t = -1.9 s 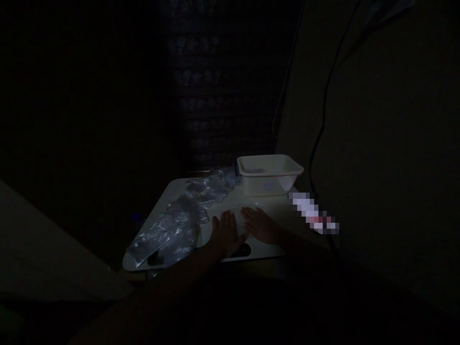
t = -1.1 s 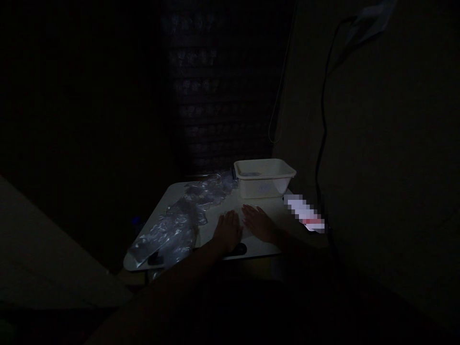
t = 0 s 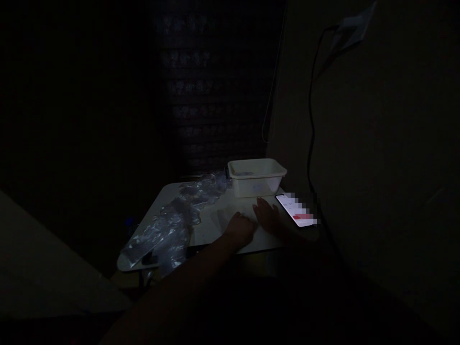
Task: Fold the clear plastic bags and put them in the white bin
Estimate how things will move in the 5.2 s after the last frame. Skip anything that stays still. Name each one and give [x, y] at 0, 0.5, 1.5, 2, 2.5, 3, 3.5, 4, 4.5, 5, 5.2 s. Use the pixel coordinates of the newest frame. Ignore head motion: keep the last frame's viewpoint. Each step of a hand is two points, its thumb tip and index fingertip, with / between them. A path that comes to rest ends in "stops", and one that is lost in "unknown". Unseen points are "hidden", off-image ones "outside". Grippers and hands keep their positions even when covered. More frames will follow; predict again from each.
clear plastic bag: [239, 216] [250, 214] [238, 218] [240, 216] [240, 214] [242, 215] [238, 221] [237, 224] [237, 223] [240, 221] [241, 221]
left hand: [252, 232]/[250, 231] [252, 220]/[249, 224] [228, 210]/[226, 211] [227, 214]/[229, 211] [225, 215]/[227, 212] [224, 215]/[229, 213] [234, 223]/[232, 213] [237, 225]/[235, 213] stops
right hand: [256, 208]/[254, 204] [263, 201]/[258, 199] [253, 211]/[247, 213] [254, 218]/[250, 216] [257, 215]/[253, 214] [266, 209]/[259, 200] [240, 216]/[235, 207] [234, 224]/[233, 215] [237, 223]/[237, 213] [245, 219]/[245, 211] [249, 219]/[247, 215]

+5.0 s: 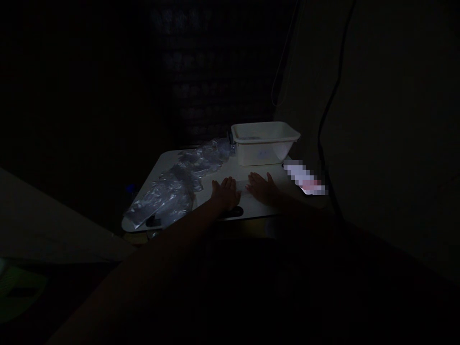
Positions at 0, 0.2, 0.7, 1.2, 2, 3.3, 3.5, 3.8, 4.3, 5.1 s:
right hand: [248, 187]/[247, 179] [252, 187]/[250, 182] [263, 187]/[255, 183] [263, 180]/[261, 180] [246, 172]/[243, 166] [251, 178]/[244, 173] unknown

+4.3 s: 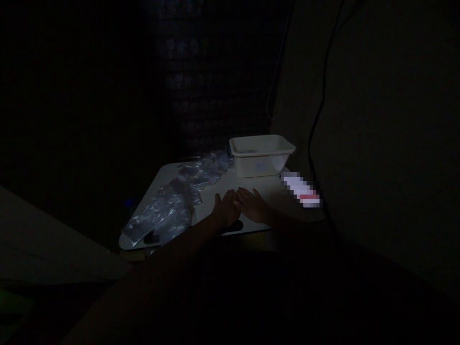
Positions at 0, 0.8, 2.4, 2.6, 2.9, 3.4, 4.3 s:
clear plastic bag: [239, 201] [242, 199] [245, 146] [246, 150] stops
left hand: [240, 206]/[237, 194] [228, 190]/[229, 195] [233, 147]/[237, 151] [240, 153]/[238, 159] [244, 153]/[238, 162] [224, 135]/[223, 139] [203, 183]/[203, 184]
right hand: [235, 203]/[235, 193] [251, 190]/[249, 192] unknown

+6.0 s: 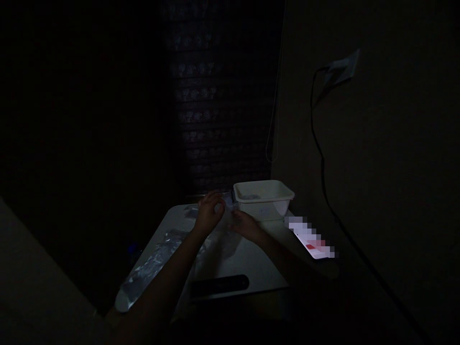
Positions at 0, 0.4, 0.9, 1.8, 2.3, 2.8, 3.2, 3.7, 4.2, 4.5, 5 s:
clear plastic bag: [220, 223] [234, 225] [237, 222] [237, 230] [239, 233] [241, 230] [242, 230] [244, 232] [252, 219] [252, 229] [251, 246]
left hand: [224, 205]/[226, 205] [222, 209]/[220, 200] [223, 210]/[225, 211] [226, 212]/[227, 212] [228, 214]/[229, 216] [232, 212]/[229, 216] [229, 217]/[227, 219] [232, 223]/[229, 222] [224, 209]/[232, 210] [234, 238]/[239, 239] [240, 255]/[239, 262]
right hand: [229, 226]/[227, 218] [243, 212]/[241, 217] [251, 214]/[250, 209] [256, 225]/[253, 209] [257, 217]/[251, 211] [256, 219]/[252, 211] [259, 211]/[257, 215] [258, 220]/[257, 223] [278, 215]/[268, 206] [275, 239]/[270, 237] [271, 241]/[273, 246]

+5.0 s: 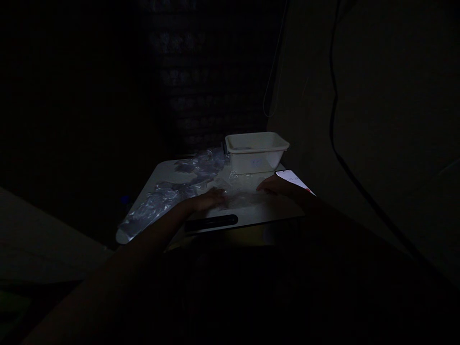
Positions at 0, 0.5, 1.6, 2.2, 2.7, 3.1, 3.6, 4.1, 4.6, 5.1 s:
clear plastic bag: [239, 188] [238, 194] [236, 196] [228, 198] [225, 197] [225, 198] [228, 196] [231, 195] [235, 195] [238, 199]
left hand: [229, 200]/[228, 206] [223, 191]/[223, 202] [248, 211]/[240, 197] [209, 191]/[209, 192] [215, 194]/[210, 190] [213, 187]/[214, 186] [228, 197]/[218, 202] [230, 207]/[223, 207] [226, 208]/[222, 203] [229, 220]/[225, 213]
right hand: [259, 188]/[260, 192] [254, 194]/[257, 199] [246, 198]/[242, 191] [242, 197]/[240, 187] [236, 192]/[232, 192] [228, 191]/[222, 185] [231, 183]/[230, 182] unknown

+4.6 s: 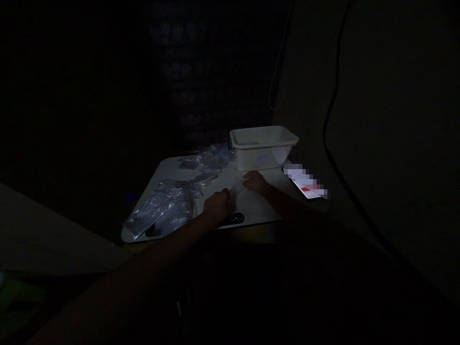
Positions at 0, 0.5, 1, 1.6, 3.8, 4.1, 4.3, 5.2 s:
clear plastic bag: [241, 193] [244, 196] [243, 195] [243, 199] [256, 184] [258, 184] [254, 186] [256, 188]
left hand: [232, 206]/[227, 200] [235, 218]/[231, 211] [235, 212]/[237, 197] [238, 224]/[242, 207] [277, 209]/[270, 198] [268, 196]/[260, 194] [243, 186]/[241, 186] [258, 197]/[255, 189]

